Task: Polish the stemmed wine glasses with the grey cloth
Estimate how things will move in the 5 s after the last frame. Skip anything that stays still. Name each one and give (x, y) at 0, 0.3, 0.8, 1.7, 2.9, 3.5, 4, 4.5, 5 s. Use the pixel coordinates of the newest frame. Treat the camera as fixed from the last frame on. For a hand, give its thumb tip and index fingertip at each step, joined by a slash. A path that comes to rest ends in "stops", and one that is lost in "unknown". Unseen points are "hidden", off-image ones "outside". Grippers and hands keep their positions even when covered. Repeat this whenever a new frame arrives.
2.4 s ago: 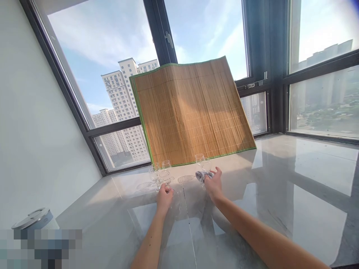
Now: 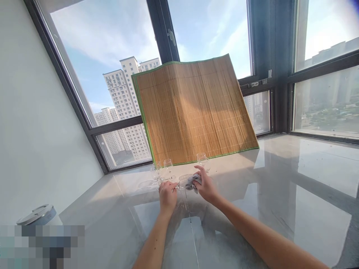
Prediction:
grey cloth: (193, 182) (192, 185) (189, 183) (195, 177) (186, 186) (180, 192) (175, 196) stops
clear stemmed wine glass: (185, 183) (187, 185) (183, 183) (174, 177) (182, 183) (181, 179) (181, 176) stops
clear stemmed wine glass: (156, 175) (156, 175) (156, 175) (156, 175) (156, 175) (156, 175) (156, 174) (158, 175) (164, 175)
left hand: (173, 188)/(178, 184) (175, 190)/(181, 184) (174, 189)/(178, 187) (177, 186)/(177, 188) (182, 194)/(183, 195) (159, 186)/(154, 180) (164, 188)/(164, 183) stops
right hand: (196, 180)/(195, 167) (195, 183)/(194, 171) (192, 186)/(188, 172) (196, 176)/(198, 167) (189, 188)/(186, 175) unknown

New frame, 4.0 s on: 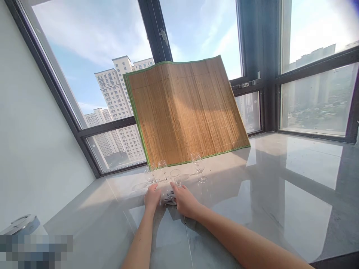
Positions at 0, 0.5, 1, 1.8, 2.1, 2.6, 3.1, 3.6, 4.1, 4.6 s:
grey cloth: (170, 198) (169, 199) (169, 199) (189, 187) (189, 188) (183, 194) (181, 183) (182, 188) (181, 188) (184, 192)
clear stemmed wine glass: (175, 178) (175, 178) (177, 178) (201, 171) stops
clear stemmed wine glass: (150, 176) (152, 177) (158, 178) (153, 178) (154, 178) (156, 178) (176, 189) (174, 190) (172, 195) (174, 194)
left hand: (158, 190)/(158, 185) (159, 190)/(160, 186) (160, 191)/(160, 186) (159, 190)/(161, 187) (160, 191)/(162, 188) (161, 187)/(160, 186) (167, 192)/(173, 192) (162, 192)/(167, 191) (161, 196)/(165, 193) (162, 193)/(167, 190)
right hand: (178, 201)/(170, 183) (176, 202)/(168, 192) (176, 201)/(170, 192) (198, 192)/(193, 185) (198, 194)/(193, 185) (191, 197)/(184, 183) (189, 189)/(181, 174) (188, 192)/(182, 179) (185, 192)/(180, 178) (186, 192)/(180, 183)

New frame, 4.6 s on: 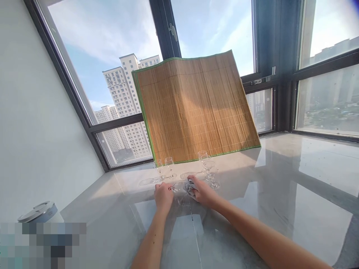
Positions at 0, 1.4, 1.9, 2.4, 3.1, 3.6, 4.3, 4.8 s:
grey cloth: (191, 189) (191, 182) (195, 180) (193, 184) (192, 185) (191, 191) (191, 195) (190, 195)
clear stemmed wine glass: (182, 190) (185, 183) (189, 184) (188, 185) (168, 175) (172, 178) (169, 177) (170, 175)
left hand: (169, 189)/(174, 187) (179, 186)/(181, 190) (182, 188)/(184, 192) (182, 188)/(184, 190) (171, 182)/(175, 184) (176, 189)/(172, 184) (175, 190)/(170, 189) (172, 191)/(176, 186)
right hand: (193, 190)/(188, 180) (192, 183)/(189, 178) (196, 181)/(194, 167) (194, 181)/(191, 170) (194, 181)/(191, 172) (192, 189)/(187, 184) (192, 191)/(187, 187) (191, 192)/(187, 188)

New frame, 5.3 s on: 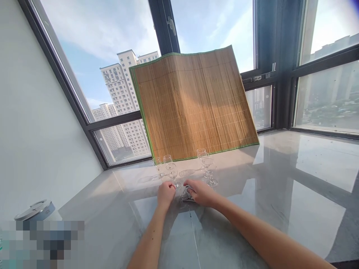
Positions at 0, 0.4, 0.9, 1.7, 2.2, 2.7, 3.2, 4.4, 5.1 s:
grey cloth: (187, 194) (186, 194) (185, 193) (181, 190) (186, 184) stops
clear stemmed wine glass: (172, 173) (175, 172) (178, 170) (182, 166) (190, 162) (189, 163) (188, 162) stops
clear stemmed wine glass: (168, 162) (168, 162) (168, 162) (167, 164) (176, 179) (175, 181) (173, 178) (178, 181) (178, 180)
left hand: (170, 189)/(175, 190) (173, 191)/(180, 187) (167, 187)/(173, 182) (172, 182)/(174, 176) (171, 195)/(177, 189) (171, 188)/(171, 185) (173, 188)/(174, 189) stops
right hand: (189, 190)/(184, 187) (189, 190)/(183, 187) (187, 189)/(183, 186) (186, 185)/(183, 185) (191, 181)/(189, 181) (191, 181)/(190, 182) (191, 180)/(190, 182) (192, 182)/(184, 175) (193, 186)/(185, 174)

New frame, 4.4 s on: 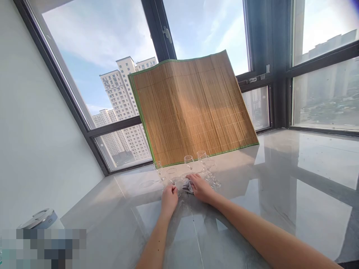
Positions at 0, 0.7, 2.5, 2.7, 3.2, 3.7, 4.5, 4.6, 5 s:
grey cloth: (188, 187) (188, 187) (183, 184) (190, 177) (193, 181) (192, 179) (189, 179) (193, 169) (225, 148)
clear stemmed wine glass: (179, 184) (180, 183) hidden (183, 181) (181, 182) (185, 184) (160, 179) (166, 178) (187, 179)
right hand: (194, 185)/(186, 178) (195, 189)/(187, 177) (192, 188)/(183, 173) (197, 181)/(188, 167) (200, 185)/(192, 170) (193, 182)/(191, 170) (190, 182)/(188, 169) (196, 172)/(196, 159) (226, 149)/(234, 137)

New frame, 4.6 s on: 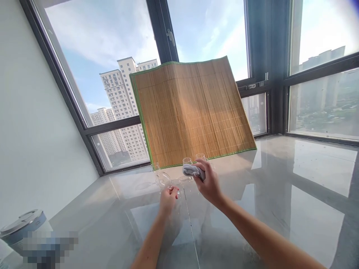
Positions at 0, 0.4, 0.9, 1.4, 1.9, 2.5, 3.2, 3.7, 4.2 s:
grey cloth: (193, 171) (225, 151) (225, 152) (226, 154) (224, 153) (182, 191) (192, 180) (192, 188) (194, 183)
clear stemmed wine glass: (164, 179) (185, 181) (191, 173) (192, 174) (192, 174) (192, 174) hidden hidden hidden
clear stemmed wine glass: (156, 170) (156, 170) (156, 170) (156, 170) (165, 177) (178, 186) (181, 185) (183, 189) (186, 186)
left hand: (178, 186)/(179, 193) (190, 193)/(191, 198) (194, 184)/(194, 179) (160, 179)/(154, 176) unknown
right hand: (196, 175)/(196, 162) (226, 153)/(235, 140) (227, 155)/(233, 143) (228, 157)/(233, 146) (226, 155)/(232, 143) (191, 194)/(178, 181) (198, 184)/(190, 169) (196, 192)/(186, 175) (199, 186)/(189, 171)

